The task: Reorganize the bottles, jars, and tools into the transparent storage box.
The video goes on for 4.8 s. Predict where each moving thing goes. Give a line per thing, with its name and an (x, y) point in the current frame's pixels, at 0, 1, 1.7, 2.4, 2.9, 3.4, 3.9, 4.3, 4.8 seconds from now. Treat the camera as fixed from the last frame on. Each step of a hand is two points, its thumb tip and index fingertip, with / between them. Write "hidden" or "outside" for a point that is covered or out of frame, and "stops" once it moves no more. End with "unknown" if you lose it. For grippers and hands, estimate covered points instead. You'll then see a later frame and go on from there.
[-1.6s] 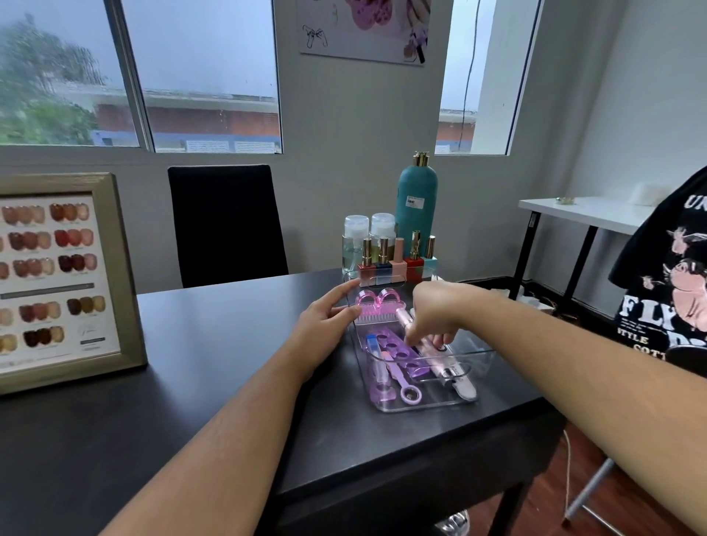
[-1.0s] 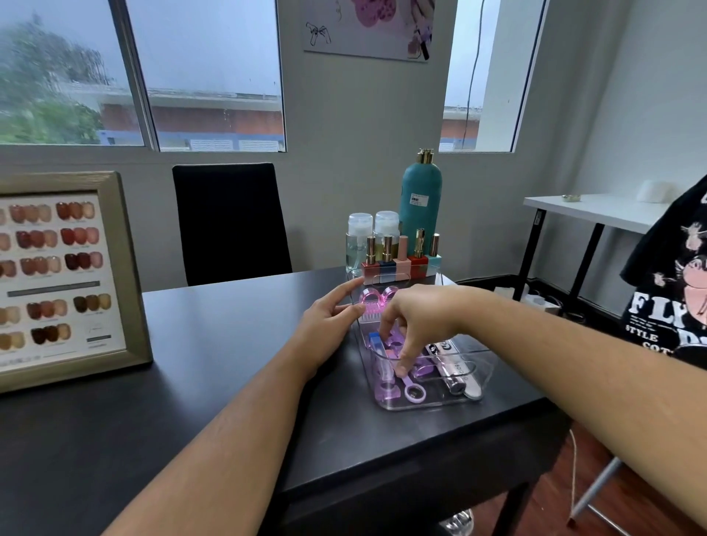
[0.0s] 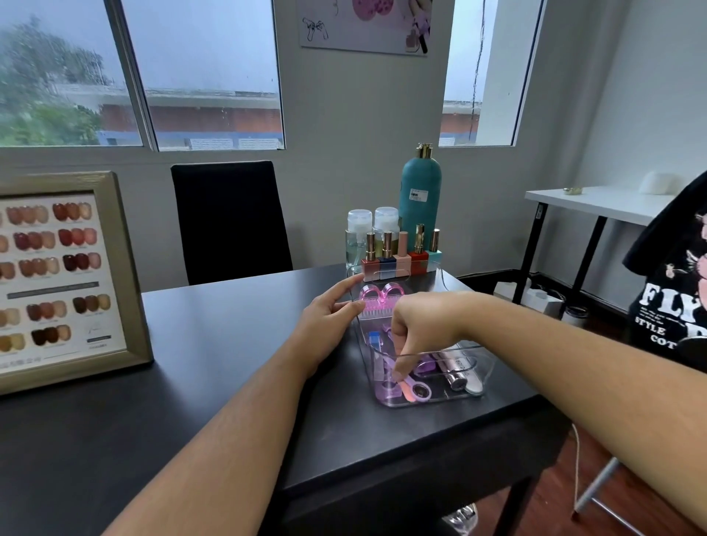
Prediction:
small clear tube with blue cap: (378, 354) (384, 347) (416, 335) (416, 335) (417, 336) (411, 329) hidden hidden hidden
right hand: (388, 378)/(406, 361) (389, 341)/(376, 332) (413, 296)/(388, 304) (387, 340)/(386, 334) (417, 342)/(409, 327) (420, 345)/(431, 331) (396, 354)/(401, 347) (401, 379)/(428, 356) (379, 387)/(371, 349)

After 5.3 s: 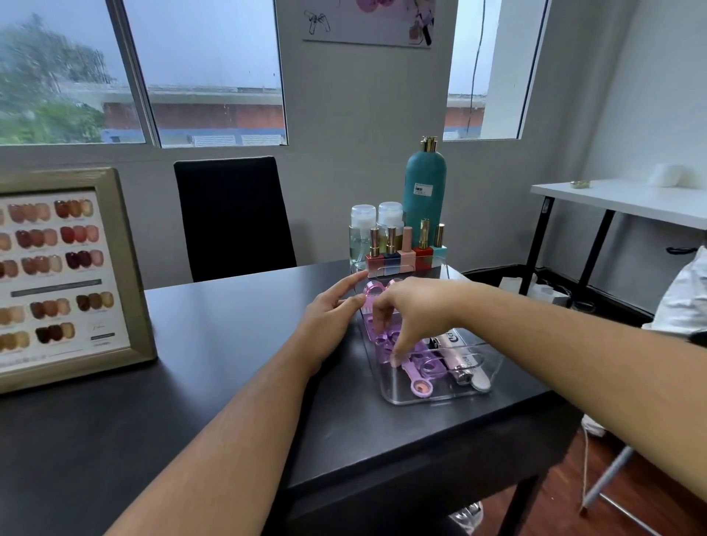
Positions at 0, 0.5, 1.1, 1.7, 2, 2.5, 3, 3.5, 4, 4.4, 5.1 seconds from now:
small orange nail file: (419, 384) (419, 384) (419, 384) (419, 384) (419, 384) (426, 384) (405, 382) stops
purple toe separator: (425, 360) (425, 360) (404, 340) (397, 336) stops
right hand: (384, 362)/(377, 332) (411, 349)/(405, 335) (391, 332)/(401, 324) (414, 379)/(428, 359) (407, 376)/(426, 351) (405, 368)/(412, 366) (394, 377)/(400, 367) (414, 358)/(410, 345) (403, 353)/(396, 342) (409, 353)/(409, 344) (398, 347)/(393, 336)

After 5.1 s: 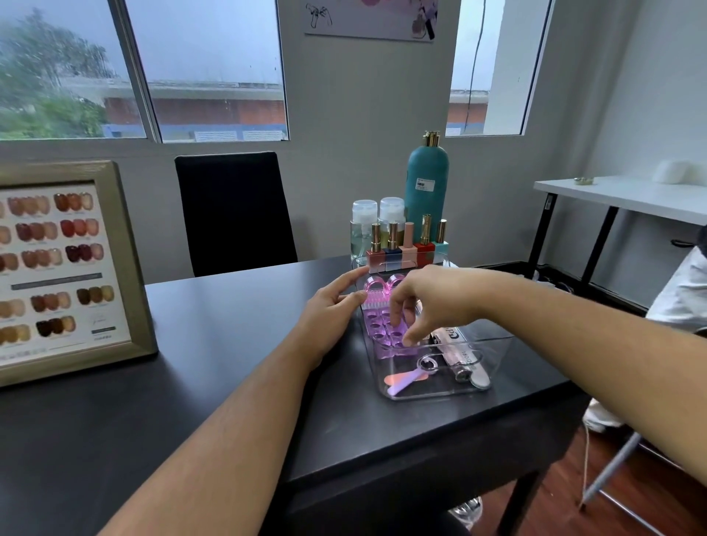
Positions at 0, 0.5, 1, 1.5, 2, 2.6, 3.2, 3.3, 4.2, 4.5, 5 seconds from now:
lilac tool with ring end: (412, 377) (408, 380) (403, 365) (408, 358) stops
silver pen-shaped nail drill: (449, 349) (449, 349) (449, 349) (449, 349) (449, 349) (449, 349) (445, 344) (444, 343) (442, 335) stops
pink nail brush: (381, 291) (381, 291) (381, 291) (381, 291) (381, 291) (381, 291) (381, 291) (381, 291) (385, 292) (385, 292) (415, 297)
left hand: (366, 286)/(373, 261) (365, 288)/(372, 262) (365, 287)/(372, 263) (365, 289)/(374, 263) (366, 287)/(374, 263) (366, 288)/(374, 263) (365, 287)/(373, 263) (365, 286)/(372, 263) (367, 291)/(370, 264) (367, 291)/(370, 264) (382, 339)/(379, 302)
right hand: (399, 342)/(394, 332) (418, 380)/(414, 370) (401, 361)/(409, 348) (393, 376)/(399, 354) (412, 310)/(412, 304) (413, 320)/(418, 308) (418, 323)/(422, 311) (416, 322)/(423, 308) (377, 291)/(382, 271) (377, 288)/(385, 269) (495, 288)/(491, 261)

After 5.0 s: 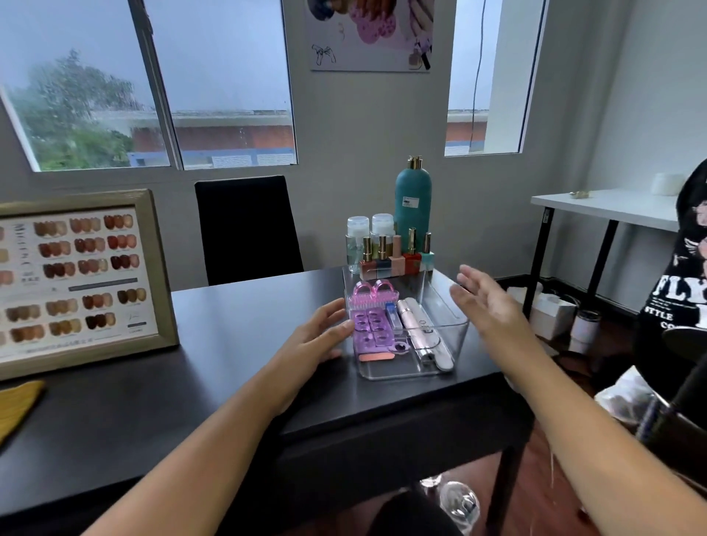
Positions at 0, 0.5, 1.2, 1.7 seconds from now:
transparent storage box: (404, 328) (424, 320) (426, 291) (427, 290)
left hand: (355, 324)/(357, 298) (405, 345)/(380, 298) (429, 312)/(392, 279) (424, 310)/(392, 277)
right hand: (446, 284)/(454, 264) (454, 342)/(461, 302) (460, 305)/(462, 284) (460, 300)/(464, 285)

